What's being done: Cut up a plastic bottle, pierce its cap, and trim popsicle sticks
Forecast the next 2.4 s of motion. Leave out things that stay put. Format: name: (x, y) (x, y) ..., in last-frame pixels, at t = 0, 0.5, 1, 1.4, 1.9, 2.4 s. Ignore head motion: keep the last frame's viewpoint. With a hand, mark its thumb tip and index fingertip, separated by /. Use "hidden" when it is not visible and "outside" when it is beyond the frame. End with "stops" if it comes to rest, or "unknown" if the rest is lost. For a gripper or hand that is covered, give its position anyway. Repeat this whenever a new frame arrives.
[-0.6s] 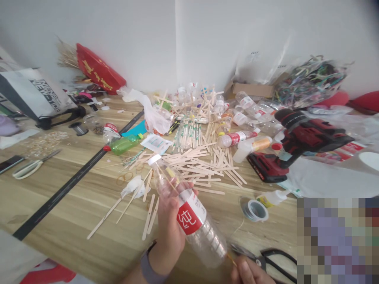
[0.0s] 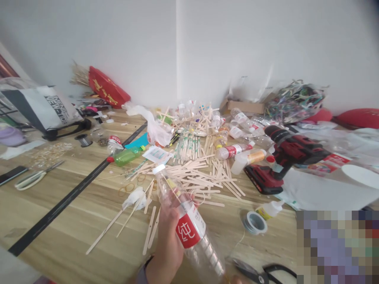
clear plastic bottle with red label: (189, 226) (181, 232) (173, 231) (168, 235) (172, 230) (167, 228)
left hand: (174, 205)/(180, 193) (161, 208)/(172, 190) (168, 203)/(179, 191) (176, 208)/(185, 196) (179, 203)/(188, 195) (185, 206)/(187, 201)

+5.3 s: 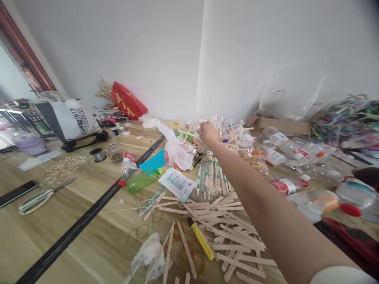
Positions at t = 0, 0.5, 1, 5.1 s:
right hand: (197, 130)/(200, 127) (200, 135)/(202, 130) (220, 177)/(223, 175) unknown

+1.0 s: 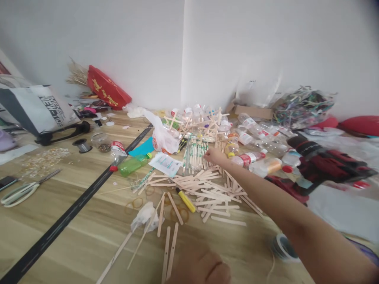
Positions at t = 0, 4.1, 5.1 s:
left hand: (223, 275)/(222, 282) (206, 220)/(202, 220) (197, 217)/(198, 219)
right hand: (202, 157)/(205, 155) outside (260, 281)/(250, 270)

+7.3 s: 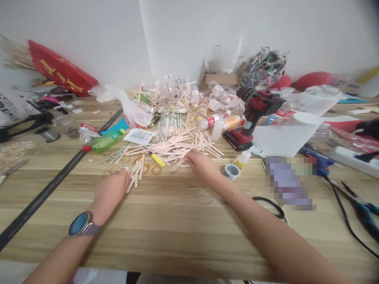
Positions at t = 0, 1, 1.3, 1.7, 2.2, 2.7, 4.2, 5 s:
wooden popsicle stick: hidden (217, 174) (208, 179) (199, 184) (220, 169) (223, 173) (209, 176) (210, 176)
left hand: (129, 172)/(124, 180) (146, 175)/(148, 178) (158, 173)/(157, 177) (174, 166)/(174, 171) (192, 186)/(193, 177) (206, 219)/(200, 185) (159, 161)/(158, 163) (163, 167)/(161, 169)
right hand: (185, 160)/(186, 161) (225, 178)/(222, 180) (212, 182)/(211, 182) (204, 186)/(203, 189) (223, 173)/(221, 176) (227, 176)/(225, 179) (213, 176)/(213, 178) (214, 177)/(215, 181)

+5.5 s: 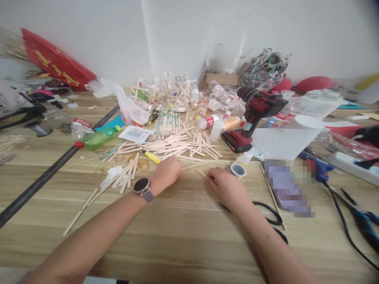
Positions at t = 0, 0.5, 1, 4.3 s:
wooden popsicle stick: (206, 176) (175, 180) (206, 173) (215, 181)
wooden popsicle stick: (188, 166) (164, 159) (168, 179) (173, 177)
clear plastic bottle with white barcode label: (219, 91) (219, 91) (219, 91) (211, 85)
left hand: (178, 167)/(177, 173) (161, 162)/(163, 165) (160, 177)/(161, 182) (173, 181)/(169, 186)
right hand: (209, 177)/(209, 182) (180, 184)/(180, 183) (207, 172)/(211, 175) (202, 87)/(205, 84)

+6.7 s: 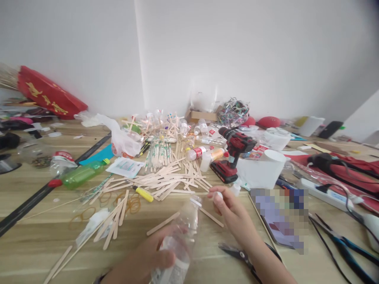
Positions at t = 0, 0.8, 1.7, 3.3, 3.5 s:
clear plastic bottle with white barcode label: (176, 251) (170, 261) outside outside outside
white bottle cap: (218, 197) (242, 215) hidden (230, 224) (230, 224)
left hand: (173, 257)/(190, 234) (175, 248)/(187, 226) (177, 282)/(198, 240) (188, 256)/outside (187, 255)/outside
right hand: (214, 193)/(209, 193) (232, 215)/(238, 215) (209, 226)/(201, 208) (193, 273)/(183, 234) (191, 271)/(183, 233)

